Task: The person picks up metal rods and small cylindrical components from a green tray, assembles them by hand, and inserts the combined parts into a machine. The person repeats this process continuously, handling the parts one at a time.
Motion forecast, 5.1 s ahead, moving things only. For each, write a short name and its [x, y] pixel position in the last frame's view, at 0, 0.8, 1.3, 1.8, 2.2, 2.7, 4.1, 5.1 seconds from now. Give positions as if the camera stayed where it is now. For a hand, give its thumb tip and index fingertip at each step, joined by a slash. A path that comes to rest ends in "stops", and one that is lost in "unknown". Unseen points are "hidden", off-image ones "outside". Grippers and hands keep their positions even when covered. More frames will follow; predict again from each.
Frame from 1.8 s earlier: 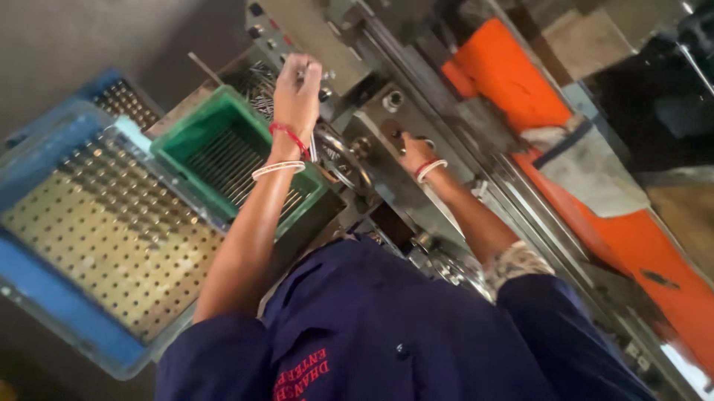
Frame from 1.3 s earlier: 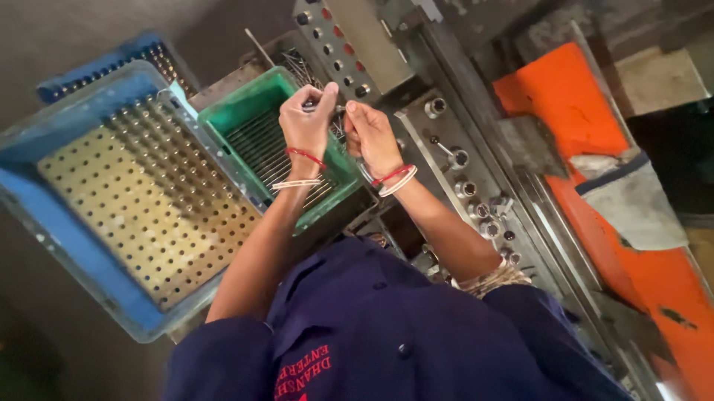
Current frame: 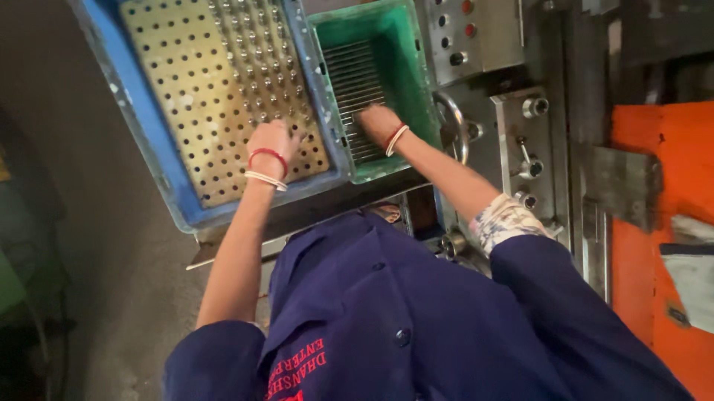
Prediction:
steel rod 3: [286, 134] [375, 132] [423, 134] [423, 141] [425, 145] [400, 162] [378, 109] outside
small metal clamp collar 1: [351, 91] [358, 113] [393, 116] [444, 99] [452, 123] [445, 131] [381, 91] outside
small steel key wrench: [389, 116] [392, 127] [455, 132] [462, 170] [481, 168] [539, 145] hidden hidden
left hand: [301, 132]/[283, 135] [374, 118]/[358, 121] [395, 88]/[399, 104] [469, 102]/[461, 101] [484, 128]/[465, 131] [474, 129]/[454, 145] [383, 70]/[385, 84] outside
right hand: [366, 123]/[366, 124] [393, 147]/[391, 140] [435, 151]/[444, 154] [449, 173]/[460, 169] [482, 184]/[487, 177] [478, 176]/[488, 167] [508, 249]/[493, 274] outside

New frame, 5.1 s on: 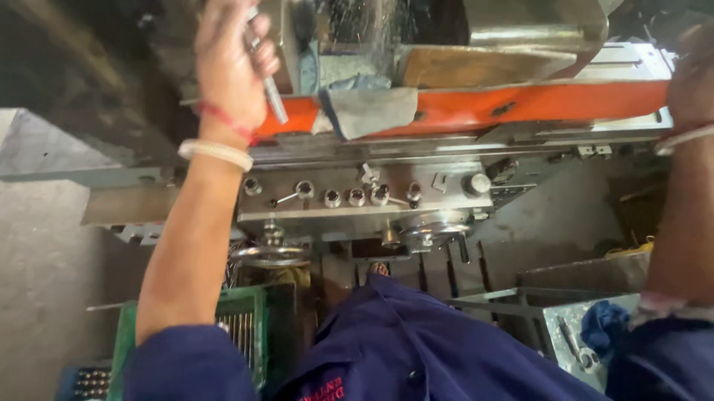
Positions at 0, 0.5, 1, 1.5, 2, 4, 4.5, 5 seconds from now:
steel rod 2: hidden hidden hidden outside outside [377, 4] outside [406, 10]
steel rod 3: [268, 84] [383, 71] [394, 61] [403, 53] [405, 35] [361, 8] outside outside
small metal clamp collar 1: [250, 33] hidden hidden hidden hidden [341, 0] outside outside
small metal clamp collar 2: hidden hidden hidden outside outside outside [345, 8] [372, 13]
left hand: [243, 9]/[248, 15] [406, 16]/[403, 18] [411, 63]/[408, 65] outside/[395, 3] outside outside outside outside
right hand: [671, 78]/[675, 75] [713, 7]/[709, 9] outside [713, 10]/[702, 27] [706, 18]/outside [692, 27]/[701, 24] [691, 30]/[703, 24] [670, 13]/[663, 11]

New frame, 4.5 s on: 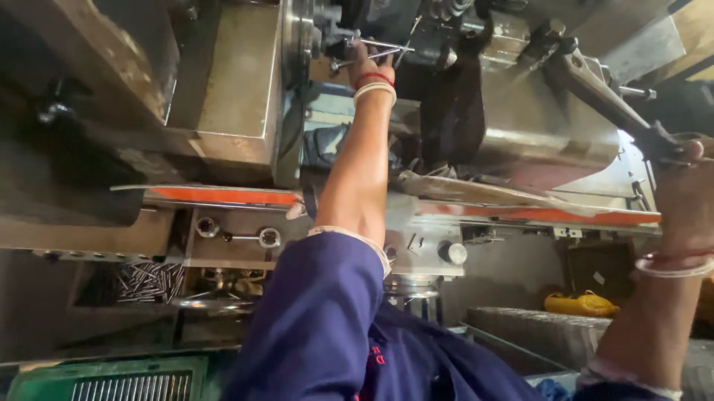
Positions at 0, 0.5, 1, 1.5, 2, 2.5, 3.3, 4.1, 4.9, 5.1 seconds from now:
steel rod 2: [370, 57] [398, 80] [297, 214] outside outside outside outside hidden hidden hidden
small metal clamp collar 2: [337, 66] [364, 77] [257, 202] outside outside outside hidden outside outside outside
ball-tipped control lever: [242, 236] [242, 236] [265, 245] [266, 238] stops
left hand: [356, 44]/[355, 42] [370, 62]/[376, 63] [196, 204]/[190, 202] [82, 374]/[104, 381] outside outside outside outside outside outside
right hand: [668, 166]/[679, 162] [659, 181]/[652, 172] [267, 261]/[248, 239] [195, 312]/[210, 312] outside outside outside outside outside outside

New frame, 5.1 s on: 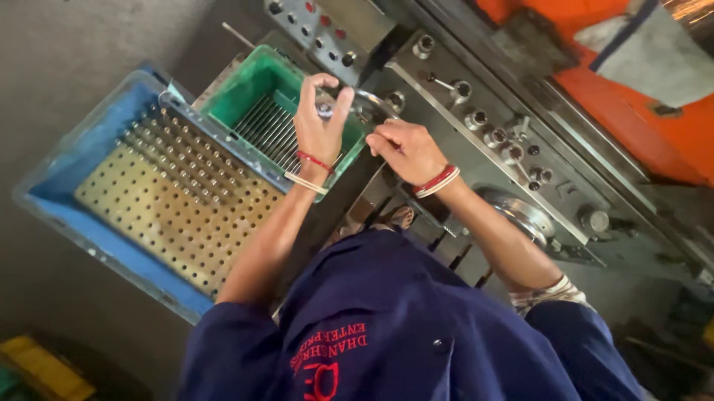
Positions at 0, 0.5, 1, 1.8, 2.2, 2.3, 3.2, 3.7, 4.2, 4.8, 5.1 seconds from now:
steel rod 4: [327, 139] [316, 166] [328, 150] [299, 134] outside outside hidden hidden [706, 45] outside outside
small metal clamp collar 2: [325, 108] [331, 119] [335, 116] [282, 106] outside outside hidden hidden hidden hidden hidden
small steel key wrench: [379, 136] [395, 88] [361, 150] hidden hidden hidden hidden hidden hidden hidden hidden
left hand: [343, 93]/[334, 90] [348, 104]/[342, 130] [364, 104]/[355, 133] [276, 84]/[282, 91] outside outside outside outside outside outside outside
right hand: [369, 143]/[376, 147] [377, 143]/[374, 131] [360, 161]/[380, 180] [511, 270]/[514, 274] outside outside outside outside outside outside outside

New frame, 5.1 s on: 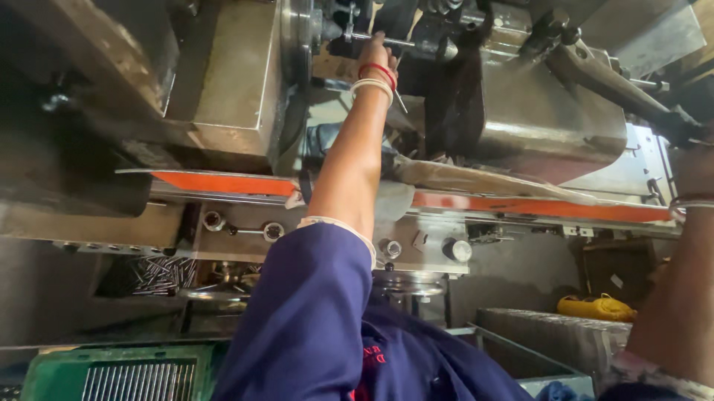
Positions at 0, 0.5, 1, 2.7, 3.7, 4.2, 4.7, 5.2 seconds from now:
steel rod 3: [385, 40] [385, 47] [383, 43] [383, 69] [380, 45] [384, 61] [281, 205] [148, 392]
steel rod 4: [397, 96] [392, 94] [395, 94] hidden [392, 34] [379, 37] hidden hidden
small metal clamp collar 1: [350, 31] [350, 31] [349, 34] [364, 54] [347, 55] [282, 135] [198, 240] [85, 380]
small metal clamp collar 2: hidden hidden hidden [342, 61] [358, 31] hidden hidden hidden
long dark tailstock lever: [623, 91] [618, 94] [622, 94] hidden [638, 92] [603, 96] hidden hidden
ball-tipped control lever: [248, 232] [248, 232] [248, 232] [248, 232] [248, 232] [248, 232] [257, 245] [215, 305]
left hand: [380, 32]/[384, 45] [367, 31]/[374, 44] [373, 31]/[379, 41] [373, 53]/[378, 65] [357, 34]/[361, 35] [375, 40]/[382, 44] [106, 244]/[86, 235] [83, 355]/[105, 361]

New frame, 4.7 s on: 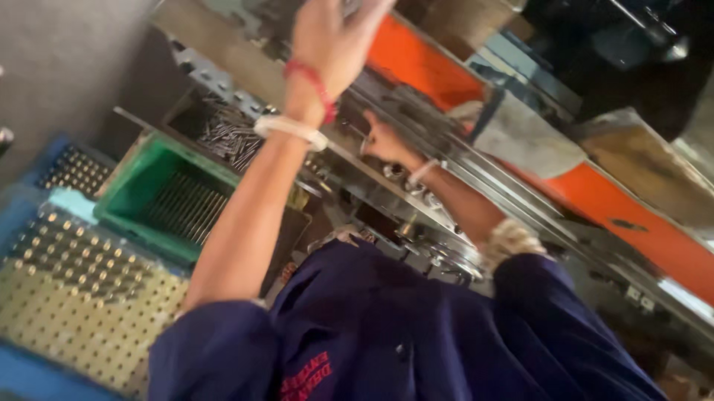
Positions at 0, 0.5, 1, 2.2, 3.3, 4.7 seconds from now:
steel rod 3: [424, 104] [228, 185] [195, 192] [196, 212] [201, 170] hidden
steel rod 5: hidden hidden hidden hidden [61, 280] [217, 194]
small metal clamp collar 1: [340, 87] [193, 140] [169, 160] [165, 179] hidden [187, 195]
small steel key wrench: hidden hidden [209, 148] [195, 167] hidden [244, 188]
left hand: [341, 9]/outside [206, 117]/[216, 134] [175, 129]/[194, 152] [173, 152]/[189, 174] [34, 265]/[54, 279] [165, 176]/[187, 189]
right hand: [359, 153]/[358, 121] [279, 152]/[285, 158] [223, 142]/[229, 167] [205, 166]/[217, 182] [201, 173]/[204, 167] [247, 195]/[259, 194]

